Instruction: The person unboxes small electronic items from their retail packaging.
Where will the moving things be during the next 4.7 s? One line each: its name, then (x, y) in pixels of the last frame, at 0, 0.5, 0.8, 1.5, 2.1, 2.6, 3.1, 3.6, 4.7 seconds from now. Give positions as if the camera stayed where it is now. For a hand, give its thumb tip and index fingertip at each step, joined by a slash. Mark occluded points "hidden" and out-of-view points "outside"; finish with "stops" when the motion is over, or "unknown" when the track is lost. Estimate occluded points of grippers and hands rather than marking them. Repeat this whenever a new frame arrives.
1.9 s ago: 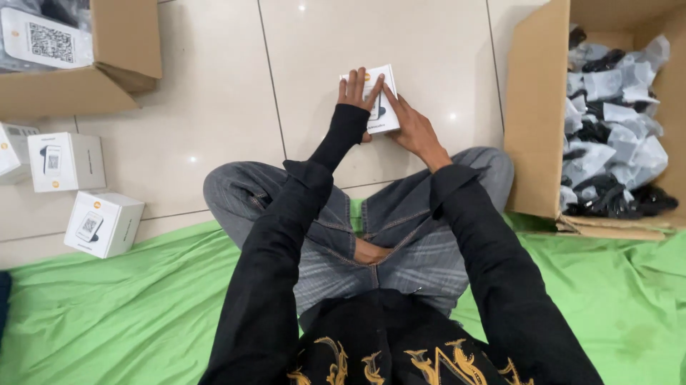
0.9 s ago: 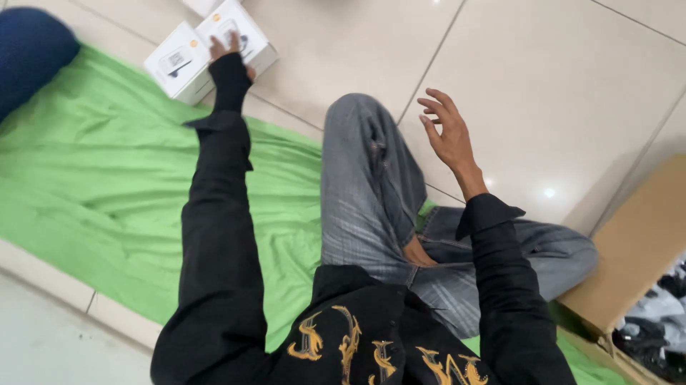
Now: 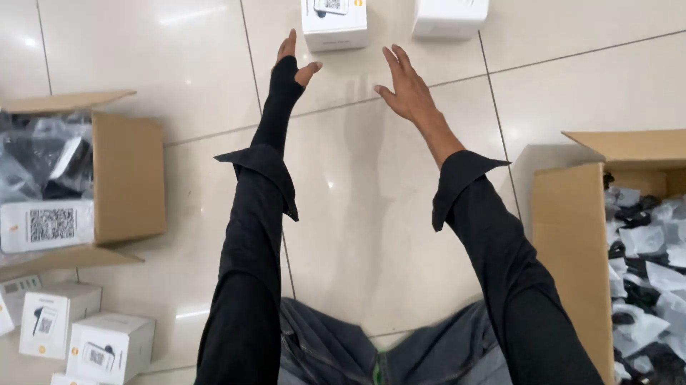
white retail box with QR picture: (450, 17) (348, 47) (403, 175) (411, 305) (392, 296) (398, 295) (400, 314) (407, 339) (400, 314)
left hand: (321, 71)/(290, 28) (366, 89)/(350, 31) (407, 208)/(405, 166) (388, 307)/(374, 291) (379, 318)/(354, 283) (382, 321)/(362, 286) (384, 374)/(394, 348) (387, 326)/(386, 312) (393, 264)/(388, 246)
right hand: (375, 88)/(386, 49) (368, 135)/(371, 104) (443, 195)/(442, 186) (452, 316)/(463, 295) (421, 343)/(425, 316) (425, 342)/(444, 314) (445, 370)/(451, 345) (432, 380)/(437, 358) (426, 379)/(422, 364)

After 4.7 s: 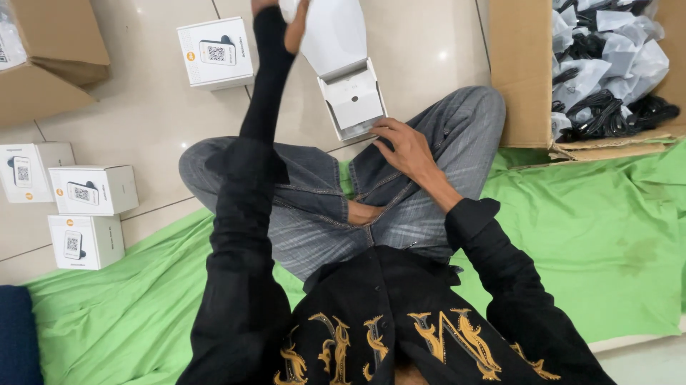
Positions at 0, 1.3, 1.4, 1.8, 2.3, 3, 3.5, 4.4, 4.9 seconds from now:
white retail box with QR picture: (352, 98) (359, 99) (359, 99) (359, 99) (359, 99) (359, 99) (359, 99) (359, 99) (368, 100)
white cardboard insert: (353, 98) (386, 81) (392, 78) (441, 91) (449, 88) stops
coiled black cable: hidden hidden hidden hidden hidden (638, 97) (365, 96) (362, 96) hidden
small item in translucent pouch: hidden hidden hidden hidden hidden (596, 70) (310, 106) (368, 115) (368, 99)
left hand: (331, 32)/(326, 17) (368, 105)/(369, 59) (375, 102)/(377, 55) (429, 108)/(446, 69) (593, 92)/(604, 88) (562, 96)/(569, 74) (314, 122)/(293, 103) (363, 122)/(345, 84) (365, 128)/(363, 54)
right hand: (377, 143)/(372, 131) (397, 104)/(394, 65) (405, 100)/(403, 61) (455, 105)/(458, 75) (611, 116)/(615, 105) (632, 113)/(640, 106) (376, 100)/(374, 90) (374, 134)/(365, 101) (371, 113)/(373, 91)

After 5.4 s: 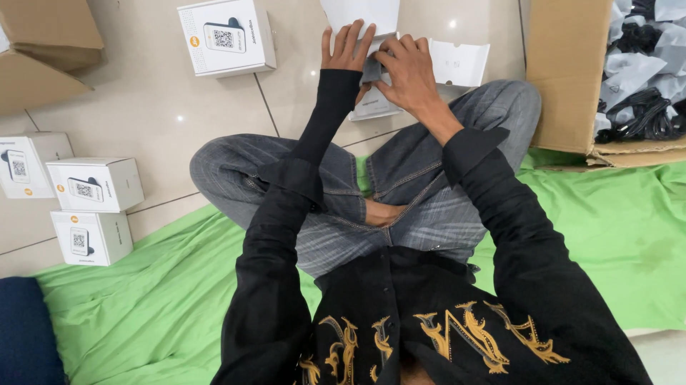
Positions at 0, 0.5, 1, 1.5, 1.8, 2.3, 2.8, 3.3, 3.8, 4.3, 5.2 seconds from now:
white retail box with QR picture: (373, 82) (373, 79) (380, 73) (372, 98) (372, 98) (371, 87) (364, 81) (367, 95) (370, 100) stops
white cardboard insert: (459, 64) (459, 64) (454, 67) (379, 60) (366, 67) (365, 71) (360, 69) (368, 92) (368, 92) hidden hidden
left hand: (368, 83)/(371, 26) (367, 79)/(373, 22) (375, 87)/(371, 27) (351, 94)/(336, 37) (343, 99)/(325, 48) (349, 99)/(331, 54) (342, 84)/(313, 39) (338, 76)/(333, 54) (325, 61)/(333, 62) (335, 65)/(342, 59) (357, 87)/(337, 59)
right hand: (373, 83)/(376, 60) (379, 77)/(380, 66) (472, 87)/(482, 37) (408, 89)/(399, 26) (404, 84)/(389, 26) (400, 73)/(381, 26) (382, 71)/(387, 19) (390, 67)/(387, 52) (412, 68)/(399, 58) (408, 71)/(394, 63) (391, 91)/(400, 57)

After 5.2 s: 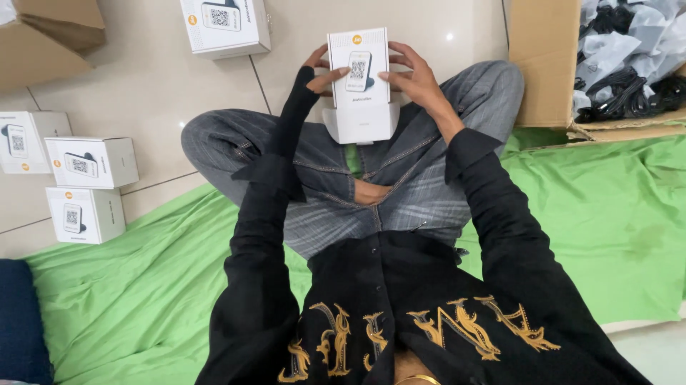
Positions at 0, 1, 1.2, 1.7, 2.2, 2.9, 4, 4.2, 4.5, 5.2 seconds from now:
white retail box with QR picture: (225, 27) (225, 27) (225, 27) (225, 27) (225, 27) (225, 27) (336, 87) (337, 85) (339, 84) (333, 94)
white retail box with QR picture: (360, 83) (353, 35) (353, 30) (351, 38) (243, 47) (21, 249) (51, 209) stops
left hand: (346, 71)/(326, 43) (344, 78)/(316, 10) (357, 77)/outside (363, 85)/(369, 1) (281, 81)/(207, 36) (91, 236)/(49, 248) (334, 118)/(309, 101) (324, 109)/(309, 99) (326, 109)/(312, 99) (316, 128)/(322, 111)
right hand: (380, 74)/(389, 40) (377, 83)/(387, 27) (377, 79)/(384, 18) (387, 71)/(382, 43) (289, 61)/(293, 28) (110, 234)/(70, 219) (360, 107)/(368, 82) (362, 110)/(370, 89) (365, 111)/(372, 95) (384, 108)/(387, 93)

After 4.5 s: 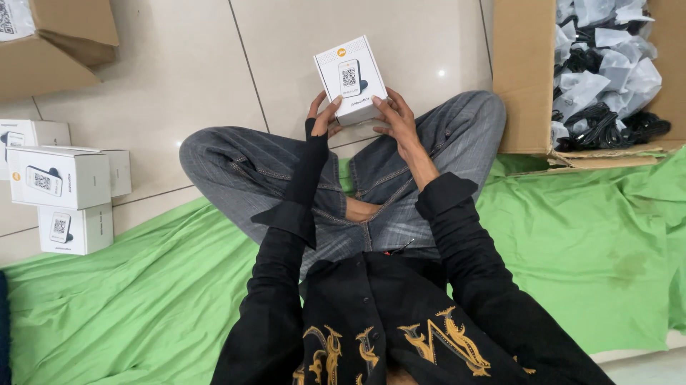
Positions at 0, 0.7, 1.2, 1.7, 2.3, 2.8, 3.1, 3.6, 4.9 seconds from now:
white retail box with QR picture: (350, 79) (349, 80) (355, 91) (354, 93) (358, 94) (355, 98) (362, 105) (362, 86) (356, 94)
white cardboard insert: hidden hidden (353, 90) (353, 90) (363, 86) (360, 89) (370, 83) (457, 39) (459, 65)
left hand: (337, 101)/(323, 93) (331, 111)/(338, 95) (329, 62)/(324, 56) (316, 25)/(304, 6) (358, 104)/(353, 68) (348, 114)/(354, 82) (346, 108)/(359, 62) (357, 72)/(355, 41) (352, 107)/(356, 91)
right hand: (376, 102)/(383, 89) (399, 93)/(401, 81) (366, 119)/(361, 97) (374, 137)/(369, 125) (383, 102)/(380, 83) (377, 103)/(360, 70) (382, 98)/(368, 60) (466, 62)/(481, 28) (382, 102)/(375, 87)

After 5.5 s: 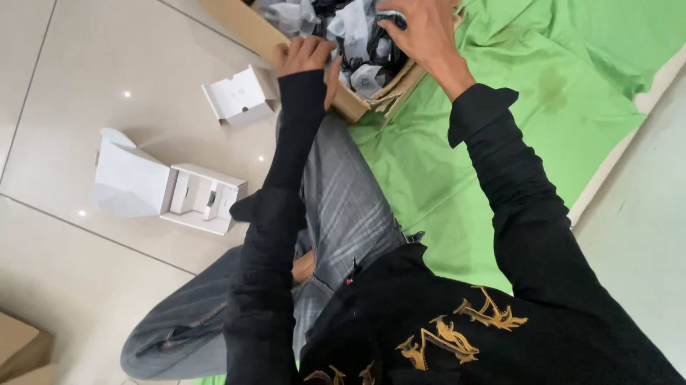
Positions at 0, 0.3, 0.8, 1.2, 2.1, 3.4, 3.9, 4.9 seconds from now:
white retail box with QR picture: (200, 198) (200, 198) (200, 198) (200, 198) (200, 198) (200, 198) (200, 198) (211, 210)
coiled black cable: hidden (403, 42) (383, 7) (236, 149) hidden (215, 207) stops
small item in translucent pouch: hidden (374, 27) (317, 35) (207, 212) (169, 241) (234, 223) (210, 211) (217, 235)
white retail box with QR picture: hidden hidden hidden hidden (133, 185) (169, 129) (161, 131) hidden
left hand: (336, 58)/(332, 45) (384, 56)/(365, 24) (337, 51)/(328, 28) (216, 205)/(205, 197) (188, 236)/(149, 227) (234, 224)/(228, 212) (230, 210)/(213, 193) (178, 237)/(155, 226)
right hand: (384, 25)/(384, 14) (403, 48)/(413, 24) (396, 12)/outside (237, 148)/(231, 138) (187, 238)/(162, 226) (188, 119)/(180, 111) (211, 215)/(183, 203) (234, 239)/(217, 222)

